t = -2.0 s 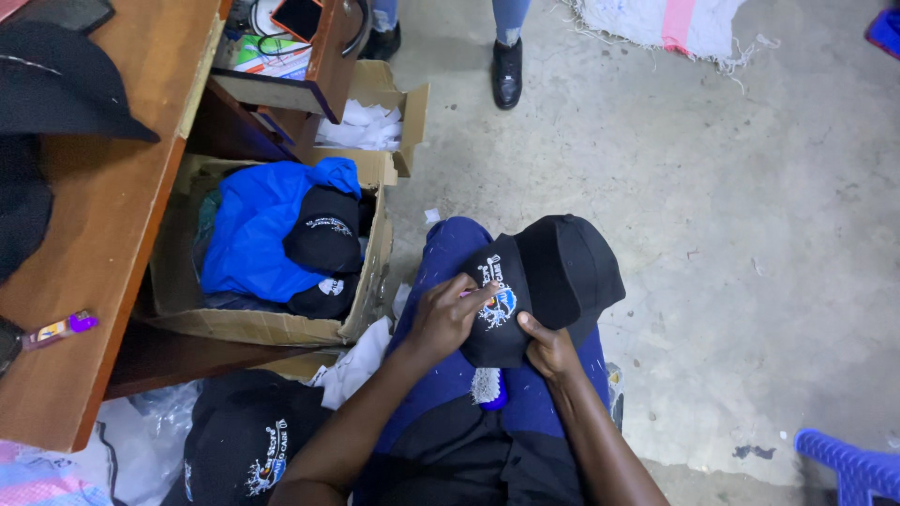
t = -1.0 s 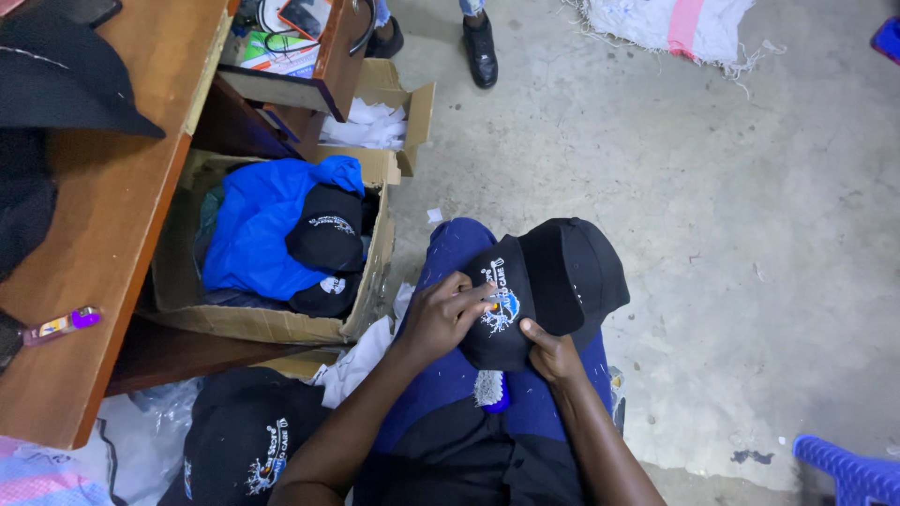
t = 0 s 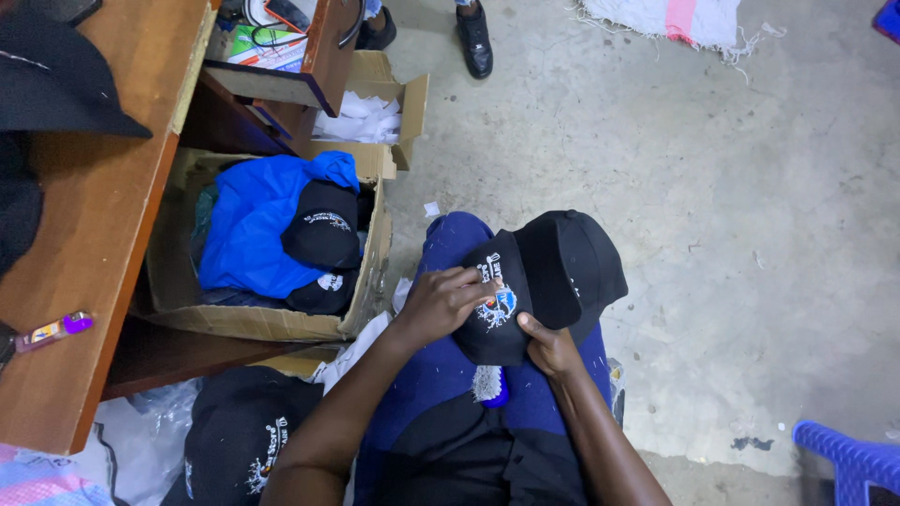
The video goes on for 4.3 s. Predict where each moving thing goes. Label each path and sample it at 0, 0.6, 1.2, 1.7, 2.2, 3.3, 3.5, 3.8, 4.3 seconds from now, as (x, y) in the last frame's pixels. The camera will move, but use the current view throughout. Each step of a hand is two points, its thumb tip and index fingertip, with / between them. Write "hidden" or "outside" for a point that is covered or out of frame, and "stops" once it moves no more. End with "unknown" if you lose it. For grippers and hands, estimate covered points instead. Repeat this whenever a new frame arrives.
small pink thread snips: (478, 285) (477, 293) (472, 295) (472, 291) (474, 293) (480, 293) (482, 290) (483, 291) (489, 301)
left hand: (494, 305)/(499, 300) (492, 305)/(496, 297) (490, 318)/(492, 299) (491, 315)/(489, 303) (493, 316)/(495, 300) (498, 311)/(499, 300) (499, 311)/(499, 301) (500, 311)/(499, 292) (513, 320)/(507, 302)

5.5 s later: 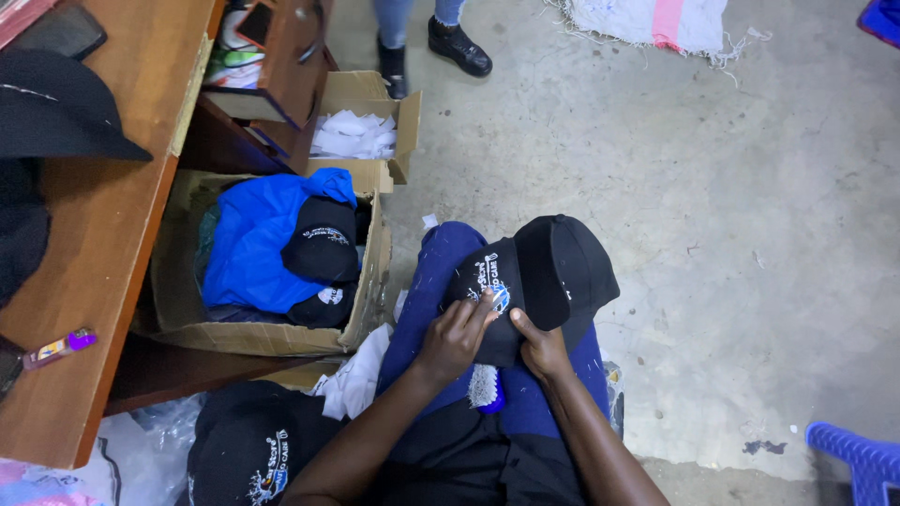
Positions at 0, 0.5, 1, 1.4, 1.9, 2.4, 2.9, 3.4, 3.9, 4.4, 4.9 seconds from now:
small pink thread snips: (480, 305) (480, 304) (480, 313) (483, 315) (488, 318) (486, 316) (489, 317) (485, 315) (484, 317) (473, 310) (464, 319)
left hand: (500, 319)/(494, 299) (499, 317)/(495, 299) (500, 334)/(493, 311) (505, 334)/(496, 312) (506, 337)/(497, 314) (505, 332)/(496, 311) (507, 330)/(503, 310) (504, 330)/(495, 311) (502, 332)/(495, 312) (493, 323)/(490, 300) (484, 325)/(486, 304)
right hand: (513, 315)/(517, 293) (511, 315)/(514, 293) (512, 323)/(518, 296) (511, 320)/(521, 290) (514, 318)/(520, 289) (513, 317)/(515, 293) (515, 316)/(514, 296) (513, 320)/(519, 294) (516, 322)/(519, 297) (510, 336)/(514, 302) (509, 341)/(508, 306)

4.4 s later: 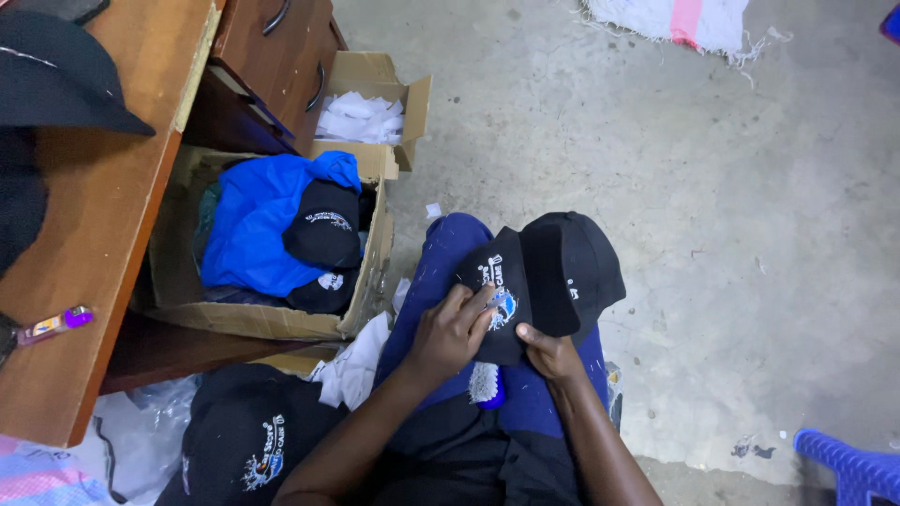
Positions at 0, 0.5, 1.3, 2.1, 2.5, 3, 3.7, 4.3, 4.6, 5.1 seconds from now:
small pink thread snips: (478, 305) (469, 313) (471, 310) (480, 310) (465, 293) (454, 300) stops
left hand: (498, 319)/(496, 295) (489, 320)/(492, 299) (488, 323)/(489, 302) (496, 326)/(496, 304) (486, 312)/(486, 290) (469, 315)/(470, 290) (466, 318)/(471, 298) (464, 313)/(469, 293) (468, 309)/(471, 290) (458, 315)/(462, 294)

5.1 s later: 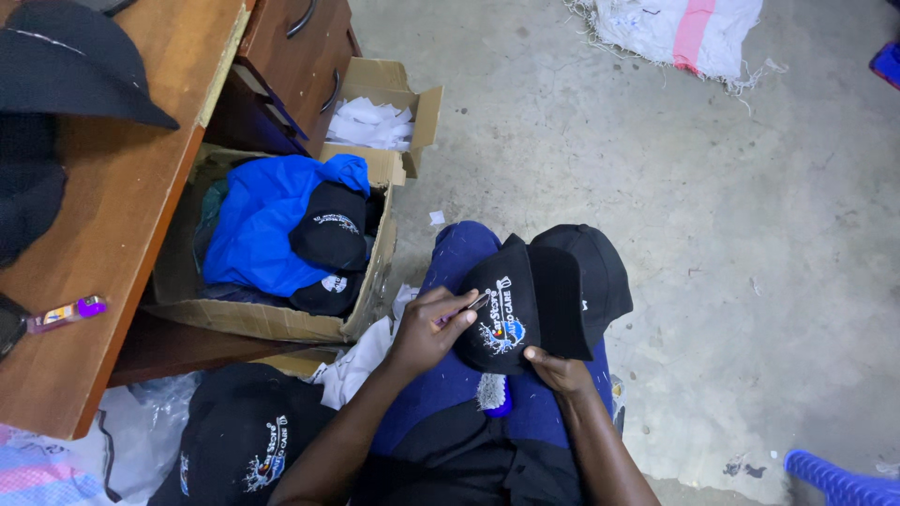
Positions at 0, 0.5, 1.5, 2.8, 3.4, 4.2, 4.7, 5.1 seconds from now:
small pink thread snips: (468, 308) (470, 313) (468, 311) (468, 286) (489, 310) (496, 313) stops
left hand: (476, 321)/(480, 300) (484, 325)/(486, 303) (479, 321)/(483, 301) (470, 284)/(471, 252) (492, 338)/(506, 309) (503, 331)/(512, 318) stops
right hand: (522, 357)/(528, 315) (520, 359)/(525, 313) (518, 358)/(523, 314) (529, 336)/(536, 305) (535, 331)/(541, 299) (535, 327)/(540, 305) (528, 333)/(535, 304) (529, 333)/(535, 304)

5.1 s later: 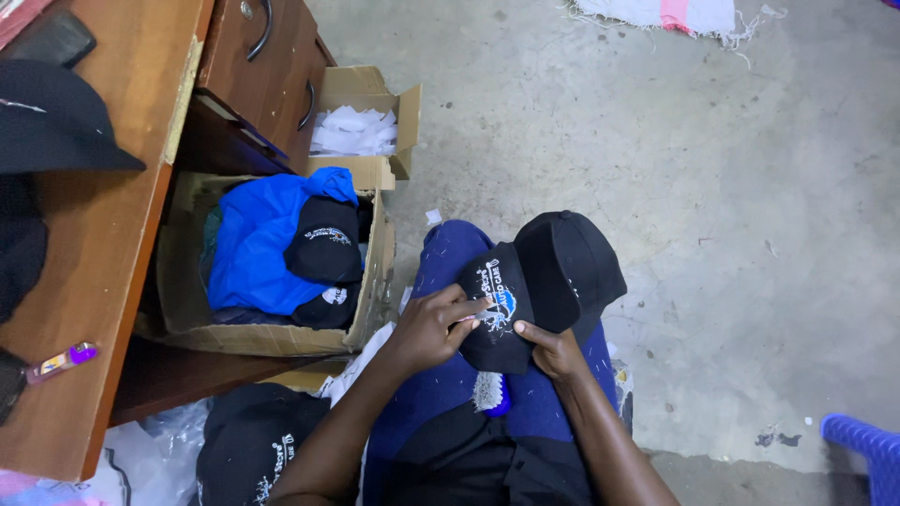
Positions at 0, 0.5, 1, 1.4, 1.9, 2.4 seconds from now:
small pink thread snips: (477, 316) (476, 311) (467, 311) (474, 311) (461, 315) (459, 301)

